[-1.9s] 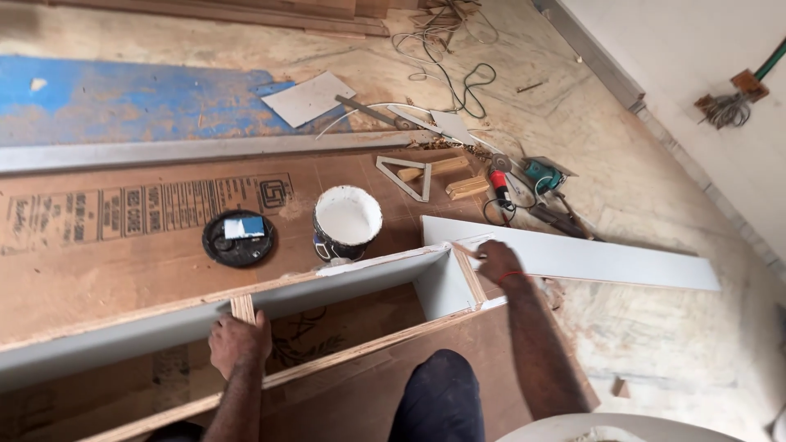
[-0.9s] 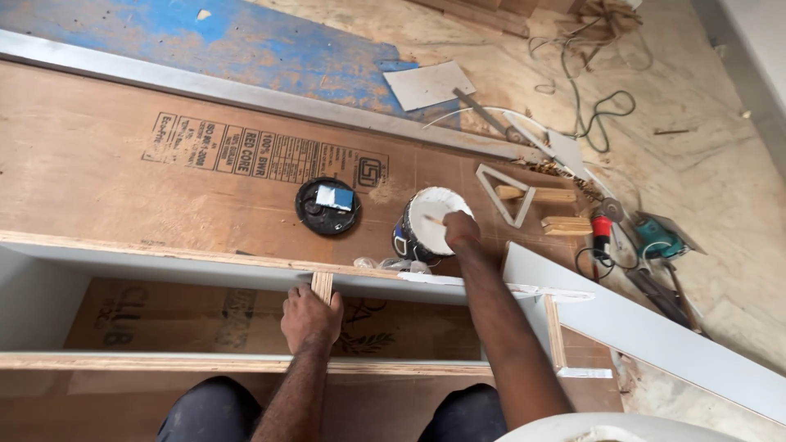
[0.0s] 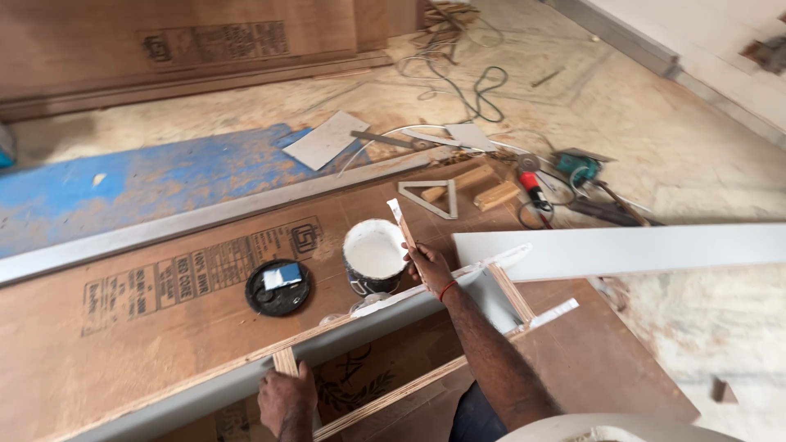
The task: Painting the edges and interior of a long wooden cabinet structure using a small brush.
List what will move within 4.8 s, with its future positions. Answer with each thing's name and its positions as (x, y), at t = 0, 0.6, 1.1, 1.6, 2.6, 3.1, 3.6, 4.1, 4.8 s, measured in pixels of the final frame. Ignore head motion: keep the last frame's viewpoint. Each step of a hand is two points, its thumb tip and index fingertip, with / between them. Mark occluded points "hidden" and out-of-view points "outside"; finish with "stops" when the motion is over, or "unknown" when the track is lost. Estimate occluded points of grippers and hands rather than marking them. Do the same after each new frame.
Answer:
thin wooden glue applicator stick: (405, 228) (512, 272) (507, 273) (454, 287) (488, 279) (507, 265) (516, 259) (526, 258) (463, 274)
left hand: (306, 364)/(276, 377) (292, 349)/(257, 366) (291, 347)/(259, 366) (298, 345)/(263, 360) (288, 339)/(262, 355) (286, 337)/(264, 353) (290, 342)/(262, 359) stops
right hand: (410, 249)/(402, 246) (516, 290)/(517, 278) (513, 293)/(513, 280) (462, 312)/(462, 297) (490, 302)/(488, 286) (514, 284)/(511, 270) (514, 284)/(516, 271) (530, 276)/(529, 262) (491, 297)/(482, 279)

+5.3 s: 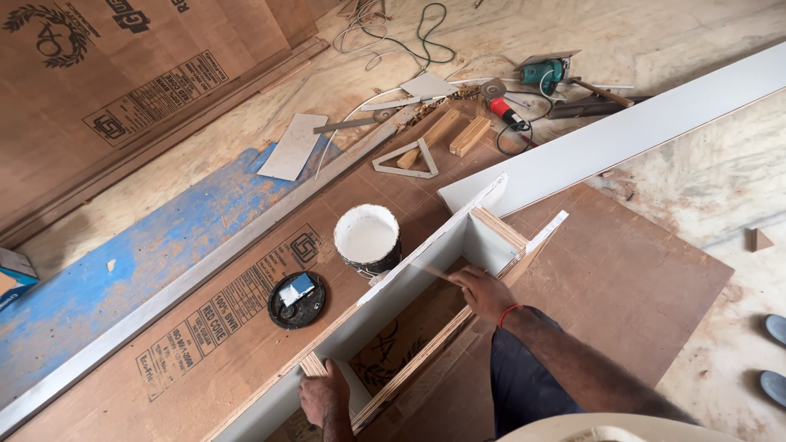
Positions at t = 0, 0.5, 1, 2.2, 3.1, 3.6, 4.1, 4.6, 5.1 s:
thin wooden glue applicator stick: (435, 271) (419, 259) (424, 276) (454, 237) (459, 241) (458, 240) (456, 236) (453, 241) (405, 281)
right hand: (466, 286)/(455, 272) (447, 277)/(435, 264) (455, 292)/(441, 281) (469, 263)/(463, 250) (479, 261)/(472, 249) (467, 259)/(465, 242) (474, 258)/(462, 239) (477, 265)/(472, 248) (435, 296)/(415, 283)

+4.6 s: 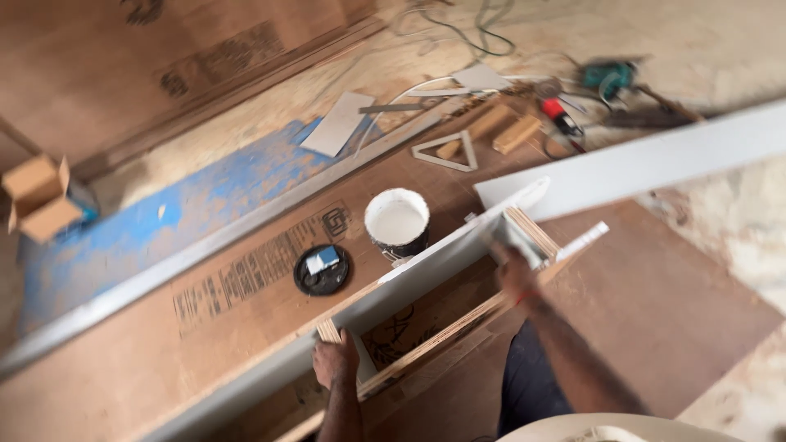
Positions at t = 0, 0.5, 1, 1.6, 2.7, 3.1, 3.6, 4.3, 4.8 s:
thin wooden glue applicator stick: (486, 237) (432, 269) (452, 261) (380, 304) (393, 227) (401, 214) (411, 205) (405, 235) (399, 296)
left hand: (345, 328)/(322, 343) (350, 337)/(325, 352) (350, 340)/(330, 357) (345, 343)/(325, 359) (350, 342)/(329, 358) (351, 343)/(330, 357) (357, 340)/(338, 356) (351, 327)/(339, 347) (245, 424)/outside
right hand: (508, 265)/(505, 246) (461, 289)/(443, 272) (473, 283)/(457, 262) (411, 317)/(392, 304) (401, 225)/(401, 225) (423, 222)/(413, 215) (424, 221)/(425, 212) (419, 253)/(409, 250) (415, 310)/(409, 306)

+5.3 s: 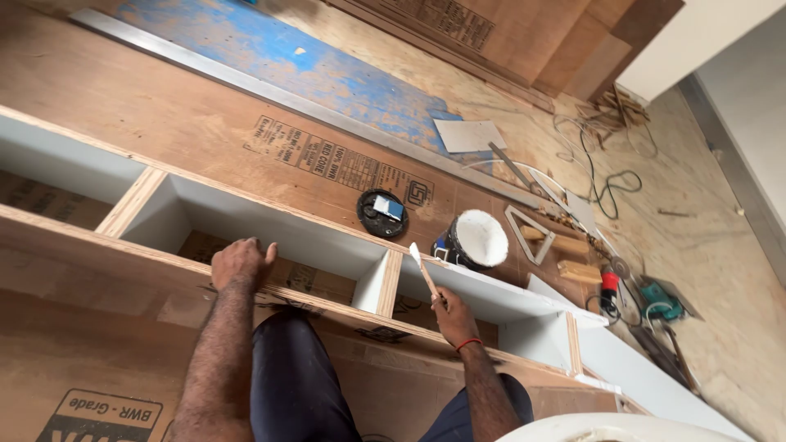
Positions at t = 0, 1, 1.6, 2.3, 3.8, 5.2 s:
thin wooden glue applicator stick: (427, 276) (311, 232) (454, 276) (468, 279) (549, 340) (537, 327)
left hand: (276, 245)/(256, 256) (279, 251)/(260, 261) (282, 244)/(264, 246) (282, 244)/(265, 250) (436, 211)/(421, 219) (406, 245)/(432, 216)
right hand: (433, 296)/(432, 290) (318, 258)/(324, 240) (454, 303)/(457, 290) (468, 305)/(472, 289) (535, 375)/(545, 358) (524, 362)/(533, 345)

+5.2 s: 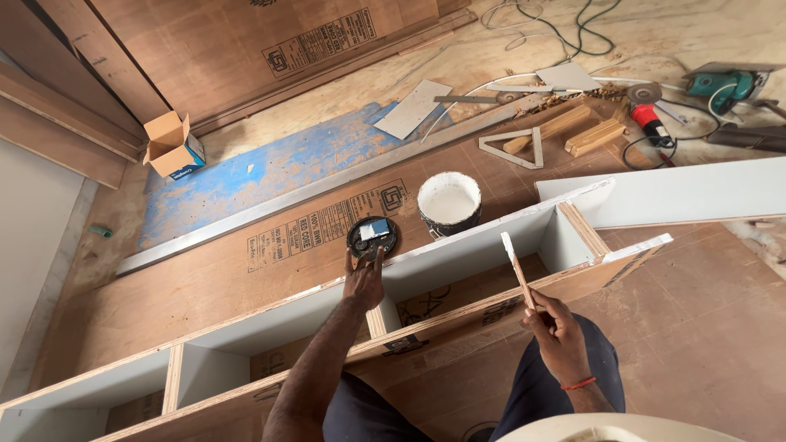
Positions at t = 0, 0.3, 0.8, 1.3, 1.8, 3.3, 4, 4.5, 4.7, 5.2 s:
thin wooden glue applicator stick: (519, 273) (483, 278) (414, 272) (433, 262) (407, 272) (414, 282) (344, 300) (352, 312) (333, 313) (317, 304)
left hand: (375, 283)/(379, 245) (332, 274)/(331, 235) (276, 343)/(258, 347) (286, 342)/(270, 346) (287, 344)/(274, 350) (277, 354)/(276, 366) stops
right hand: (530, 315)/(529, 292) (495, 315)/(493, 296) (432, 290)/(423, 276) (447, 285)/(443, 268) (426, 295)/(416, 277) (430, 307)/(417, 287) (371, 318)/(356, 307) (375, 334)/(360, 313) (358, 336)/(340, 319) (342, 326)/(328, 309)

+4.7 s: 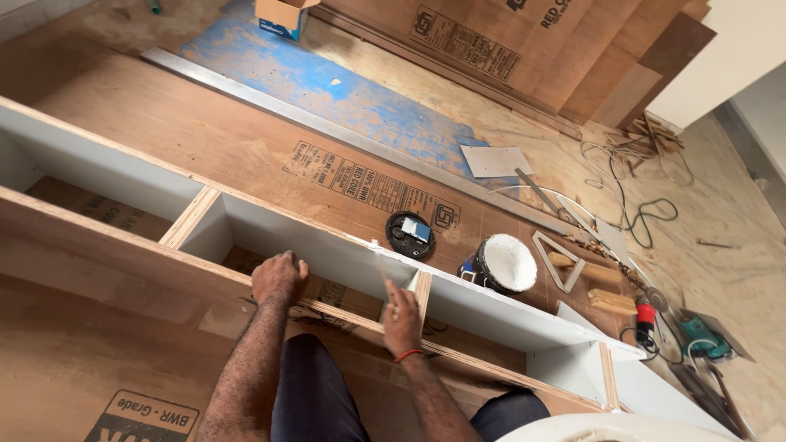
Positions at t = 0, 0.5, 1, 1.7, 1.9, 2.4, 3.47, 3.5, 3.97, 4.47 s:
thin wooden glue applicator stick: (383, 270) (374, 251) (324, 252) (366, 251) (332, 247) (429, 272) (416, 277) (413, 275) (446, 296) (519, 288)
left hand: (305, 261)/(290, 265) (304, 264)/(291, 269) (253, 245)/(239, 243) (261, 242)/(247, 241) (266, 243)/(250, 237) (271, 237)/(259, 236) (268, 237)/(253, 234) (269, 237)/(253, 234) (272, 234)/(259, 230) (363, 281)/(352, 279)
right hand: (389, 306)/(387, 281) (382, 287)/(380, 263) (333, 290)/(333, 266) (363, 282)/(366, 260) (342, 283)/(344, 257) (434, 311)/(435, 282) (425, 313)/(427, 286) (423, 314)/(424, 287) (456, 332)/(454, 305) (531, 333)/(526, 307)

